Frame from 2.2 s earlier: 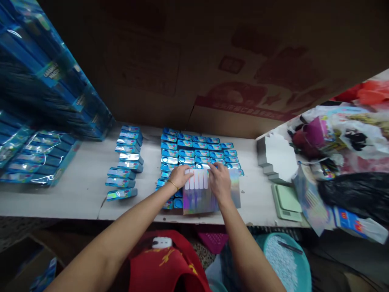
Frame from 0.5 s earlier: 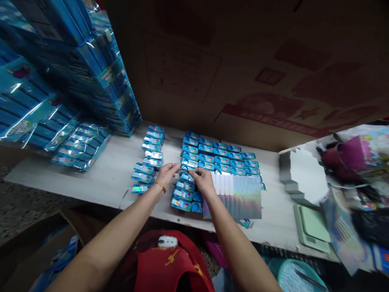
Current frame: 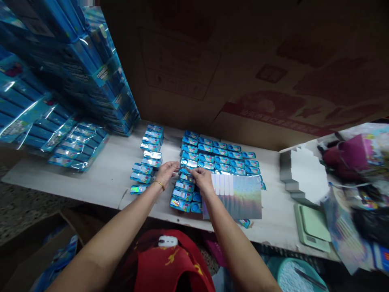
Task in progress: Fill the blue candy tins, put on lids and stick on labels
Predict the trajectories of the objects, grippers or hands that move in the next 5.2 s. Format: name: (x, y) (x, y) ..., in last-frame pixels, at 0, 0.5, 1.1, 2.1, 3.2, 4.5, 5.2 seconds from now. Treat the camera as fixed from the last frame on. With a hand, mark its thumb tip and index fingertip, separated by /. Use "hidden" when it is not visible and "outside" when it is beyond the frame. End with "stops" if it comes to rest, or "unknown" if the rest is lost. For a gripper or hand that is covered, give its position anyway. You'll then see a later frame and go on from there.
holographic label strip: hidden hidden hidden (245, 188) (186, 161) (190, 161) (190, 161)
left hand: (177, 162)/(178, 164) (180, 169)/(179, 162) (180, 167)/(178, 164) (213, 171)/(212, 171) (180, 159)/(178, 153) (218, 175)/(216, 175) (213, 180)/(215, 172)
right hand: (190, 169)/(191, 173) (193, 169)/(192, 173) (192, 171)/(191, 169) (252, 189)/(248, 186) (195, 161)/(194, 164) (243, 184)/(239, 177) (269, 181)/(264, 183)

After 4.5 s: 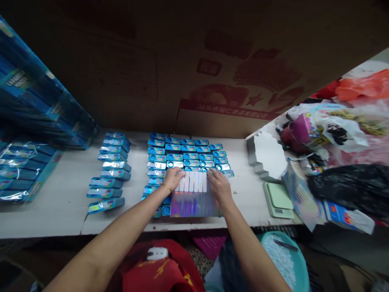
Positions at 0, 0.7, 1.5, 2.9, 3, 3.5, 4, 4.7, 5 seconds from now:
holographic sticker sheet: (196, 194) (197, 194) (194, 196) (200, 193) (201, 195) (206, 198) (198, 195) stops
holographic label strip: hidden (209, 174) (154, 165) (156, 159) stops
holographic label strip: hidden hidden hidden hidden hidden (220, 186) (189, 166) (151, 151) (152, 152)
left hand: (185, 174)/(184, 174) (179, 180)/(181, 171) (143, 160)/(145, 162) (196, 179)/(195, 169) (198, 176)/(197, 174) (200, 176)/(198, 176) (182, 170)/(182, 164) (144, 150)/(144, 146) (146, 152)/(147, 148)
right hand: (210, 177)/(206, 171) (216, 172)/(214, 175) (158, 160)/(159, 164) (222, 176)/(219, 171) (217, 177)/(214, 172) (227, 185)/(223, 185) (197, 164)/(196, 167) (157, 149)/(157, 152) (158, 152)/(157, 149)

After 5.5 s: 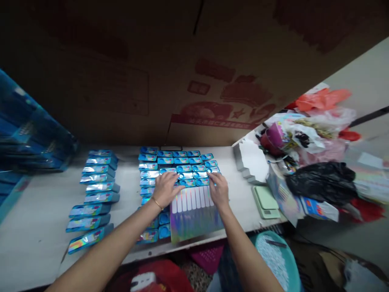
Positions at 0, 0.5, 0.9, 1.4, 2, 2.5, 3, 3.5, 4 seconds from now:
holographic sticker sheet: (196, 212) (204, 212) (212, 214) (203, 215) (203, 215) (203, 215) (203, 215) (211, 216) (226, 221)
holographic label strip: hidden hidden (227, 183) (176, 178) (145, 164) (144, 159) stops
left hand: (182, 185)/(180, 176) (193, 188)/(190, 191) (194, 187)/(192, 187) (172, 186)/(171, 176) (139, 163)/(137, 158) (139, 158)/(136, 155) (173, 174)/(173, 170) (209, 195)/(205, 197) (211, 198)/(207, 199)
right hand: (210, 178)/(205, 172) (220, 193)/(215, 190) (238, 186)/(235, 188) (183, 174)/(183, 178) (151, 161)/(154, 165) (149, 156)/(152, 157) (219, 181)/(215, 177) (231, 195)/(225, 188) (266, 203)/(262, 203)

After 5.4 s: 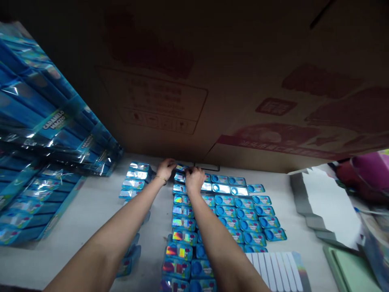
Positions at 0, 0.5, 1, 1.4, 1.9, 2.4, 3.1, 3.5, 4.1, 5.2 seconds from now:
blue candy tin: (175, 285) (175, 285) (175, 285) (175, 285) (175, 285) (175, 285) (175, 285) (175, 285) outside (143, 281)
blue candy tin: (176, 268) (176, 268) (176, 268) (176, 268) (176, 268) (176, 268) (176, 268) (176, 268) (173, 272) (147, 259)
blue candy tin: (179, 252) (179, 252) (179, 252) (179, 252) (179, 252) (179, 252) (169, 249) (169, 251) (169, 252) (149, 246)
blue candy tin: (183, 238) (183, 238) hidden hidden hidden hidden (169, 232) (152, 241) stops
blue candy tin: (184, 223) (184, 223) hidden hidden hidden hidden (170, 218) (152, 227) stops
blue candy tin: (182, 200) (182, 200) hidden hidden hidden hidden hidden (160, 195) (162, 193) (162, 193)
blue candy tin: (181, 189) hidden hidden hidden hidden hidden hidden (161, 180) (156, 179) (156, 179)
blue candy tin: (180, 178) hidden hidden hidden hidden hidden (184, 178) (181, 180) (176, 181) (160, 174)
blue candy tin: (181, 169) (181, 169) (181, 169) (181, 169) (181, 169) (181, 169) (181, 169) (164, 165) stops
left hand: (176, 164)/(176, 161) (183, 194)/(180, 179) (198, 189)/(198, 175) (196, 190)/(196, 176) (193, 189)/(194, 176) (192, 189)/(196, 178) (182, 187)/(185, 175) (173, 186)/(174, 173) outside/(188, 263) outside/(196, 283)
right hand: (189, 168)/(188, 169) (185, 178)/(186, 167) (165, 254)/(180, 222) (161, 248)/(178, 219) (158, 257)/(170, 221) (180, 222)/(191, 206) (182, 193)/(189, 184) (183, 190)/(187, 183) (183, 180)/(179, 175) (266, 270)/(256, 246)

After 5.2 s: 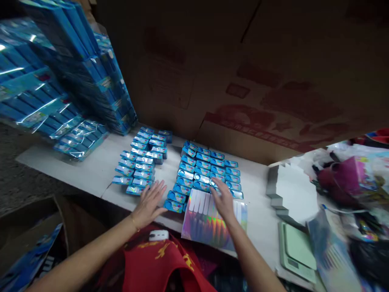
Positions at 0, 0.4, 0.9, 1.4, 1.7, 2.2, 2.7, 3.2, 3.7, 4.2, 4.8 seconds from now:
holographic sticker sheet: (214, 219) (214, 223) (214, 214) (214, 209) (212, 210) (219, 210) stops
holographic label strip: hidden hidden hidden hidden hidden (293, 221) (220, 179) (189, 146) (184, 141) (187, 141) (188, 142)
left hand: (165, 208)/(167, 187) (202, 196)/(202, 194) (205, 186)/(203, 187) (204, 184)/(202, 185) (203, 185)/(202, 186) (204, 186)/(204, 187) (212, 180)/(211, 171) (179, 138)/(182, 140) (179, 133)/(181, 138) (184, 137)/(182, 139) (181, 143)/(182, 141)
right hand: (210, 189)/(210, 180) (239, 206)/(237, 205) (250, 212)/(244, 205) (246, 196)/(241, 192) (243, 203)/(239, 196) (310, 237)/(303, 233) (232, 181)/(229, 184) (197, 146)/(196, 149) (190, 141)/(189, 144) (193, 142)/(192, 145) (194, 146)/(193, 146)

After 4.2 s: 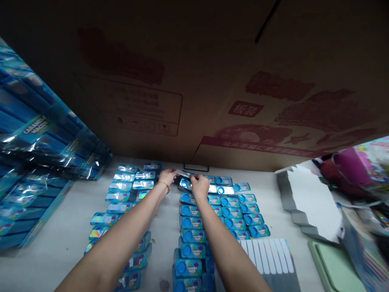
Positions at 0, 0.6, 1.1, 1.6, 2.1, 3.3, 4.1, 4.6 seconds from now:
holographic sticker sheet: (258, 271) (258, 271) (258, 271) (258, 271) (258, 282) outside outside outside
blue candy tin: (187, 175) (187, 174) (191, 177) (177, 168) (171, 169) stops
left hand: (180, 169)/(178, 171) (177, 174)/(178, 171) (196, 178)/(195, 174) (178, 166)/(176, 166) (230, 270)/(221, 246) outside (264, 278)/(251, 272) (218, 229)/(216, 232)
right hand: (193, 175)/(192, 177) (195, 179)/(193, 176) (222, 194)/(215, 188) (308, 268)/(302, 256) outside/(302, 285) outside (331, 273)/(321, 269) (220, 242)/(212, 228)

